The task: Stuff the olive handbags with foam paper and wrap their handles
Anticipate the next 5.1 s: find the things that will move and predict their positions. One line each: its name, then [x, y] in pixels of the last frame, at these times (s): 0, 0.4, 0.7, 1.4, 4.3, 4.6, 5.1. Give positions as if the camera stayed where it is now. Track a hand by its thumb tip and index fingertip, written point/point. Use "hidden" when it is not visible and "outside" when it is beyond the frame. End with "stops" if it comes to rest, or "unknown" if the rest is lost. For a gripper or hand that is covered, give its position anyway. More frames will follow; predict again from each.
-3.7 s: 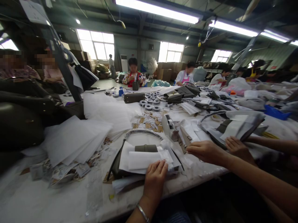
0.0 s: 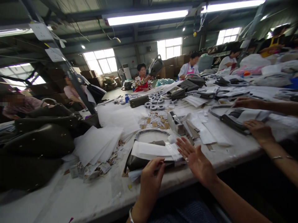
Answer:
left hand: [164, 166]/[167, 161] [184, 177]/[183, 173] [158, 183]/[160, 183] outside [139, 220]/[138, 208] [139, 221]/[138, 208] outside
right hand: [197, 146]/[181, 139] [203, 155]/[180, 146] [190, 166]/[177, 158] [155, 208]/[151, 198] unknown

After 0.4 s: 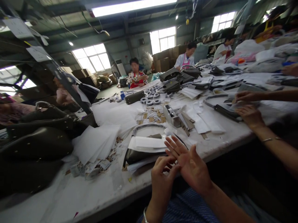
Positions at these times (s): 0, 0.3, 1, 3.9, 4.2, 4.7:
left hand: [177, 165]/[177, 161] [153, 172]/[156, 172] [101, 219]/[107, 219] [138, 207]/[137, 196] [138, 208]/[138, 196] [126, 215]/[129, 214]
right hand: [194, 143]/[173, 136] [182, 154]/[171, 148] [152, 195]/[148, 187] unknown

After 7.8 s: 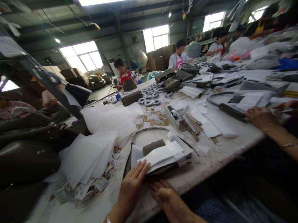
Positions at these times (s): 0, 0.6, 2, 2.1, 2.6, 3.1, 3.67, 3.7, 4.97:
olive handbag with white foam padding: [157, 157] [155, 149] [145, 145] [144, 143] [143, 144] [141, 142] [153, 138] [155, 138] [177, 160]
narrow white foam strip: [202, 149] [202, 149] [178, 129] [183, 137] [185, 204] [185, 204] [185, 204] [185, 204] hidden
left hand: [139, 174]/[148, 163] [140, 174]/[143, 162] [136, 173]/[129, 164] [135, 173]/[128, 164] [134, 174]/[125, 164] [134, 173]/[124, 164] [142, 170]/[138, 160] [144, 171]/[142, 161] [173, 190]/[180, 180]
right hand: [158, 194]/[154, 179] [159, 191]/[155, 174] [184, 132]/[182, 131] [188, 144]/[186, 144] [156, 142]/[154, 134] [158, 145]/[154, 137] [157, 167]/[152, 155] [158, 167]/[153, 157] [146, 134]/[149, 135]

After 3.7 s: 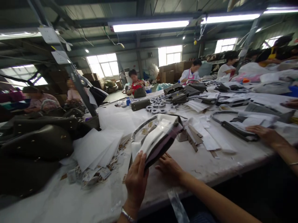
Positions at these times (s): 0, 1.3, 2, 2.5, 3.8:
olive handbag with white foam padding: [157, 140] [175, 165] [178, 162] stops
narrow white foam strip: [178, 206] hidden [162, 169] [165, 179] [170, 191]
left hand: [145, 165]/[144, 155] [167, 186]/[174, 179] [167, 187]/[169, 176] [162, 187]/[163, 178] [165, 189]/[171, 180]
right hand: [157, 168]/[153, 158] [150, 137]/[152, 139] [166, 173]/[160, 174] [173, 184]/[165, 184] unknown

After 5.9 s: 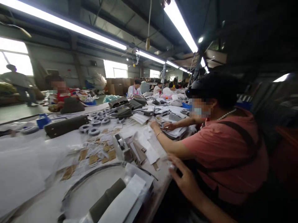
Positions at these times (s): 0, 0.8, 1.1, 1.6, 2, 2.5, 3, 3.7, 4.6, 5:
olive handbag with white foam padding: [119, 201] [119, 201] [119, 201] [119, 201] [119, 201] [119, 201] [119, 201] [119, 201] [122, 205] [118, 213]
right hand: [172, 174]/[168, 164] [118, 133]/[116, 133] [118, 135]/[117, 132] [123, 128]/[121, 130] [124, 191]/[122, 187] outside outside outside outside [101, 189]/[99, 185]

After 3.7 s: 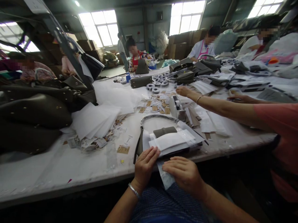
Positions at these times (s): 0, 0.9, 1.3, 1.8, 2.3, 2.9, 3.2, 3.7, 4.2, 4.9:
narrow white foam strip: [166, 175] [156, 147] [155, 145] stops
left hand: [154, 159]/[160, 152] [151, 156]/[157, 151] [148, 156]/[155, 144] [147, 157]/[155, 147] [147, 159]/[155, 147] [146, 160]/[155, 147] [147, 159]/[155, 147] [148, 158]/[155, 147] [151, 155]/[155, 146] [150, 156]/[155, 146]
right hand: [171, 171]/[161, 172] [155, 142]/[156, 141] [161, 124]/[160, 122] [177, 98]/[177, 98] unknown

